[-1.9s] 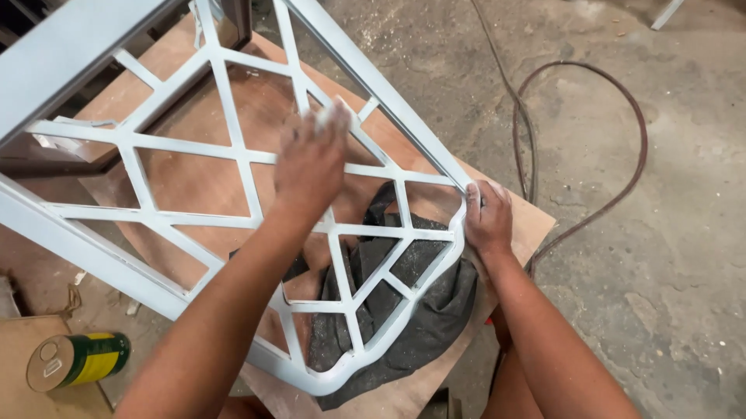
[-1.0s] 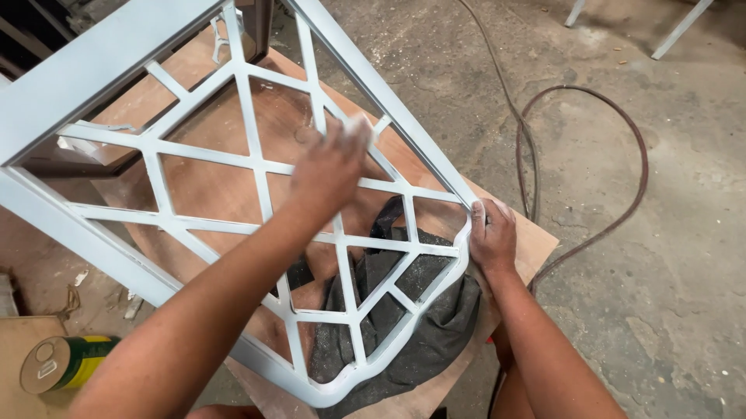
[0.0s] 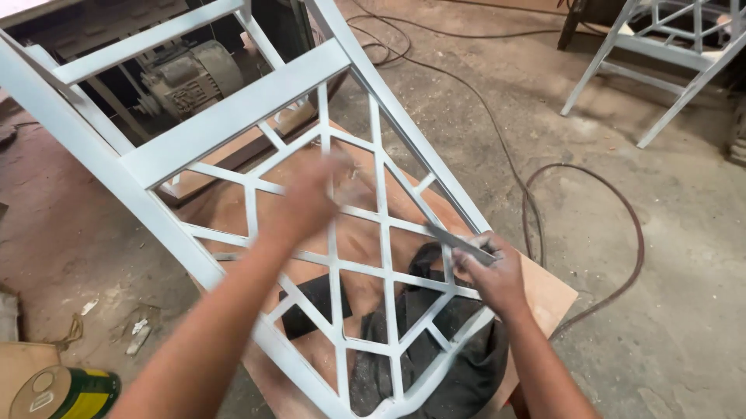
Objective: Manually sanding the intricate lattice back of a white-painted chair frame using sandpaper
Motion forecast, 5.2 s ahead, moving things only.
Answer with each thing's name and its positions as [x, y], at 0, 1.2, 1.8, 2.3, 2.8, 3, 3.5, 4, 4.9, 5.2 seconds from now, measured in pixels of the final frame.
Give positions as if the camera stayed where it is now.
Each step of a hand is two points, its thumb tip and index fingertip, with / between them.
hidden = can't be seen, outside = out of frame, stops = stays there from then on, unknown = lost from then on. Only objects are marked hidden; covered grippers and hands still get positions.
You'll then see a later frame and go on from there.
folded piece of sandpaper: [460, 244] [409, 204] [416, 204] [413, 190] [414, 205] [412, 196] [421, 192] [432, 234] [420, 214] [407, 201]
left hand: [351, 186]/[345, 164] [251, 99]/[220, 125] [254, 95]/[219, 128] [256, 96]/[221, 129] [253, 92]/[218, 126] [255, 97]/[220, 131] [255, 96]/[220, 130] [254, 96]/[215, 127] stops
right hand: [451, 256]/[464, 251] [389, 217]/[406, 182] [403, 231]/[415, 188] [402, 220]/[414, 178] [404, 233]/[409, 189] [403, 225]/[407, 185] [407, 218]/[416, 181] [430, 254]/[430, 217] [415, 237]/[413, 202] [404, 224]/[402, 188]

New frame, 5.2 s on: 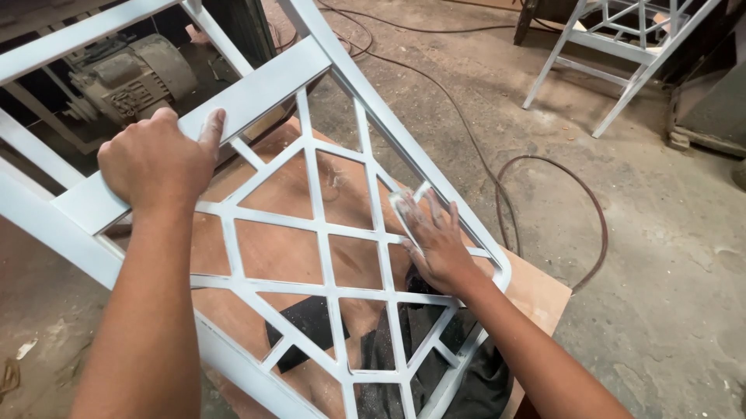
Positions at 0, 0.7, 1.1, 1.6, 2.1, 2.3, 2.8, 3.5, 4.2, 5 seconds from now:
folded piece of sandpaper: [403, 214] [352, 128] [361, 124] [362, 114] [356, 116] [345, 103] [358, 110] [361, 115] [349, 107] [358, 146]
right hand: [402, 239]/[397, 200] [345, 161]/[348, 127] [368, 149]/[354, 120] [379, 145]/[356, 107] [372, 136]/[356, 110] [361, 127]/[346, 102] [372, 129]/[358, 106] [382, 137]/[361, 111] [366, 128]/[349, 105] [374, 173]/[357, 149]

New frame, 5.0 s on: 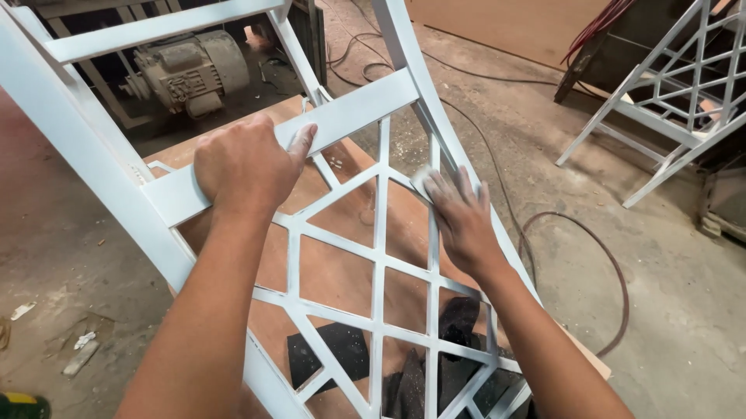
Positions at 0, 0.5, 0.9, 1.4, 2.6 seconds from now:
folded piece of sandpaper: [424, 184] [382, 156] [372, 169] [404, 199] hidden
left hand: [306, 131]/[265, 151] [308, 129]/[269, 146] [307, 130]/[268, 147] [309, 127]/[271, 145] [399, 316]/[374, 234]
right hand: [435, 215]/[422, 187] [391, 194]/[381, 160] [383, 208]/[371, 174] [413, 235]/[403, 200] unknown

